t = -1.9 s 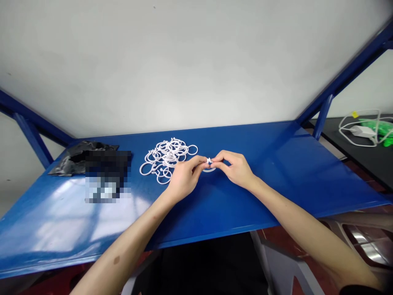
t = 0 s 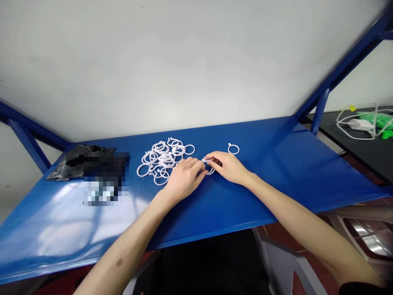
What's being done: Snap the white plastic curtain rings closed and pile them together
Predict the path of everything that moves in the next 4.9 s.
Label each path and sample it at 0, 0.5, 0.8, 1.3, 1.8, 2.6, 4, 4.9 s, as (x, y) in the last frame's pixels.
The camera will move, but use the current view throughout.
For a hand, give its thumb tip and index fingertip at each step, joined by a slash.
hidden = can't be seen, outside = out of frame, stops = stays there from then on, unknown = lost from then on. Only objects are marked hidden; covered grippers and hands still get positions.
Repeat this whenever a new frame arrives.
white plastic curtain ring: (208, 166) (207, 163) (206, 165) (204, 169) (231, 144) hidden hidden hidden
white plastic curtain ring: (209, 170) (207, 171) (207, 171) (207, 171) (206, 167) (206, 159) (229, 148) hidden
left hand: (205, 170)/(203, 171) (201, 162)/(203, 156) (205, 160)/(203, 161) (202, 163)/(202, 166) (208, 173)/(207, 171) (201, 160)/(200, 156) (186, 153)/(186, 154) (196, 161)/(198, 153)
right hand: (208, 162)/(204, 160) (208, 160)/(205, 158) (208, 161)/(207, 162) (205, 166)/(203, 170) (233, 141)/(231, 142) (211, 157)/(211, 155) (228, 141)/(226, 141) (209, 158)/(205, 160)

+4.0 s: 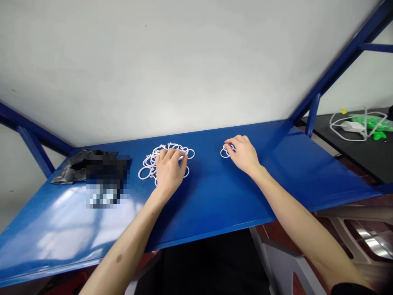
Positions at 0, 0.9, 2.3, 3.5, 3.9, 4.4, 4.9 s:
white plastic curtain ring: hidden (207, 167) (203, 169) (232, 150) hidden hidden hidden
left hand: (186, 156)/(185, 157) (195, 163)/(197, 156) (203, 164)/(199, 165) (197, 165)/(198, 161) (197, 166)/(195, 164) (189, 162)/(187, 158) (199, 161)/(197, 160)
right hand: (226, 144)/(224, 144) (208, 160)/(204, 162) (204, 165)/(201, 165) (232, 144)/(231, 142) (204, 167)/(200, 161) (207, 170)/(210, 168) (205, 165)/(199, 157)

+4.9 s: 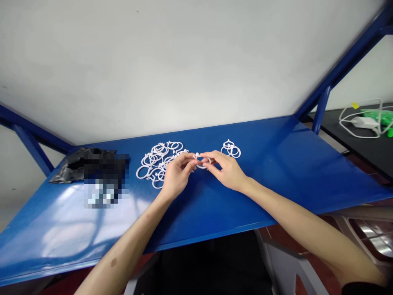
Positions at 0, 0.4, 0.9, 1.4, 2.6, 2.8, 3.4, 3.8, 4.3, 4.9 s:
white plastic curtain ring: (202, 161) (203, 167) (213, 157) (235, 147) hidden hidden hidden hidden hidden hidden
white plastic curtain ring: hidden hidden hidden hidden (206, 167) (208, 164) (203, 169) (203, 169) (235, 148) hidden
left hand: (199, 160)/(197, 159) (198, 164)/(199, 168) (199, 162)/(198, 158) (188, 159)/(189, 162) (188, 155)/(189, 158) (187, 158)/(187, 160) (199, 162)/(201, 165) (199, 162)/(202, 164) (191, 160)/(194, 162) (201, 163)/(202, 165)
right hand: (205, 164)/(198, 156) (205, 167)/(199, 168) (212, 152)/(210, 151) (234, 137)/(232, 139) (207, 162)/(204, 163) (207, 160)/(206, 161) (203, 165)/(203, 167) (203, 166)/(201, 169) (232, 143)/(232, 143) (208, 156)/(207, 156)

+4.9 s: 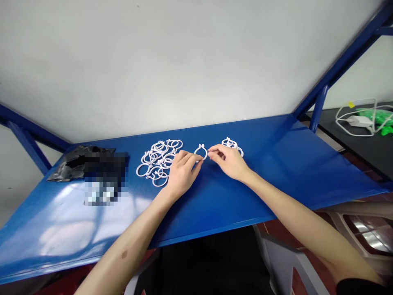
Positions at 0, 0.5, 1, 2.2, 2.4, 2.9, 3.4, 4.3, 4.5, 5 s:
white plastic curtain ring: (201, 153) (208, 159) (214, 154) (205, 164) (205, 167) (237, 142) (240, 145) hidden hidden hidden
white plastic curtain ring: hidden hidden (192, 163) (198, 157) (198, 157) (198, 159) (199, 162) (204, 161) (206, 163) (204, 157)
left hand: (202, 161)/(203, 162) (200, 162)/(202, 154) (191, 157)/(194, 155) (199, 160)/(202, 162) (198, 162)/(200, 163) (200, 165)/(200, 161) (201, 166)/(202, 157) (199, 156)/(200, 155) (203, 159)/(202, 156) (199, 155)/(196, 156)
right hand: (208, 153)/(208, 154) (209, 155)/(206, 155) (216, 148)/(213, 149) (207, 161)/(204, 163) (204, 166)/(201, 169) (236, 137)/(233, 136) (241, 140)/(239, 143) (206, 161)/(202, 155) (208, 158)/(206, 158) (206, 160)/(202, 157)

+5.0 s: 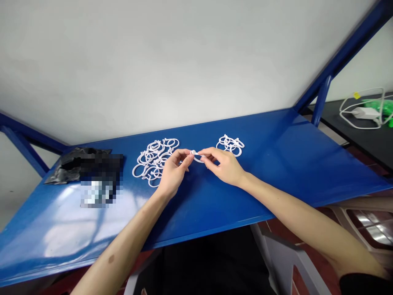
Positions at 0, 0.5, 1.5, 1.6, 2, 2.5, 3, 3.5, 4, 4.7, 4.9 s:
white plastic curtain ring: (199, 157) (199, 164) (239, 138) (237, 138) (237, 138) (237, 138) (237, 138) (237, 138) hidden hidden hidden
white plastic curtain ring: hidden hidden (189, 159) (191, 160) (194, 161) (196, 161) (198, 159) (201, 166) (232, 138) hidden hidden
left hand: (194, 154)/(192, 155) (194, 160)/(194, 164) (190, 163)/(196, 159) (191, 160)/(196, 155) (190, 158)/(191, 155) (196, 160)/(194, 154) (197, 157)/(197, 157) (200, 159)/(200, 163) (182, 152)/(181, 144) (176, 158)/(179, 155) (179, 161)/(183, 156)
right hand: (203, 159)/(197, 156) (202, 164)/(197, 166) (240, 132)/(237, 133) (240, 128)/(238, 129) (204, 161)/(199, 157) (202, 160)/(201, 158) (203, 159)/(201, 155) (203, 162)/(202, 165) (229, 134)/(228, 135) (228, 134)/(225, 134) (218, 142)/(214, 141)

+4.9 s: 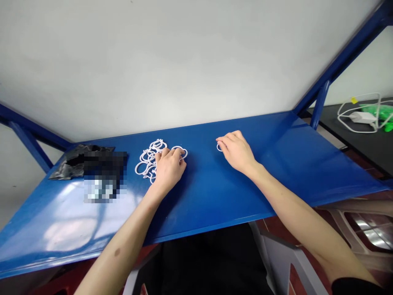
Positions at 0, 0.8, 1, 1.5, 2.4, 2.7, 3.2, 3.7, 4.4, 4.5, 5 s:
white plastic curtain ring: (180, 152) (201, 161) (201, 161) (209, 154) (202, 156) (201, 159) (202, 159) (236, 138) hidden hidden hidden
white plastic curtain ring: hidden (206, 168) (205, 166) (193, 161) hidden hidden hidden (190, 163) (195, 165) stops
pile of white curtain rings: (222, 145) (231, 143) (231, 143) (231, 143) (231, 143) (231, 143) (231, 143) (231, 143) (228, 145) (225, 145) (224, 145)
left hand: (181, 159)/(184, 155) (207, 170)/(203, 153) (209, 170)/(207, 161) (193, 156)/(198, 155) (198, 155)/(198, 151) (197, 155)/(197, 157) (196, 157)/(197, 158) (189, 162)/(191, 158) (195, 164)/(196, 158) (198, 167)/(196, 158) (198, 169)/(197, 158)
right hand: (219, 142)/(215, 142) (205, 156)/(202, 157) (206, 155)/(202, 156) (211, 147)/(206, 146) (208, 155)/(199, 151) (205, 157)/(197, 155) (205, 158)/(197, 157) (234, 133)/(231, 132) (224, 140)/(233, 130) (221, 142)/(230, 130) (219, 143)/(230, 130)

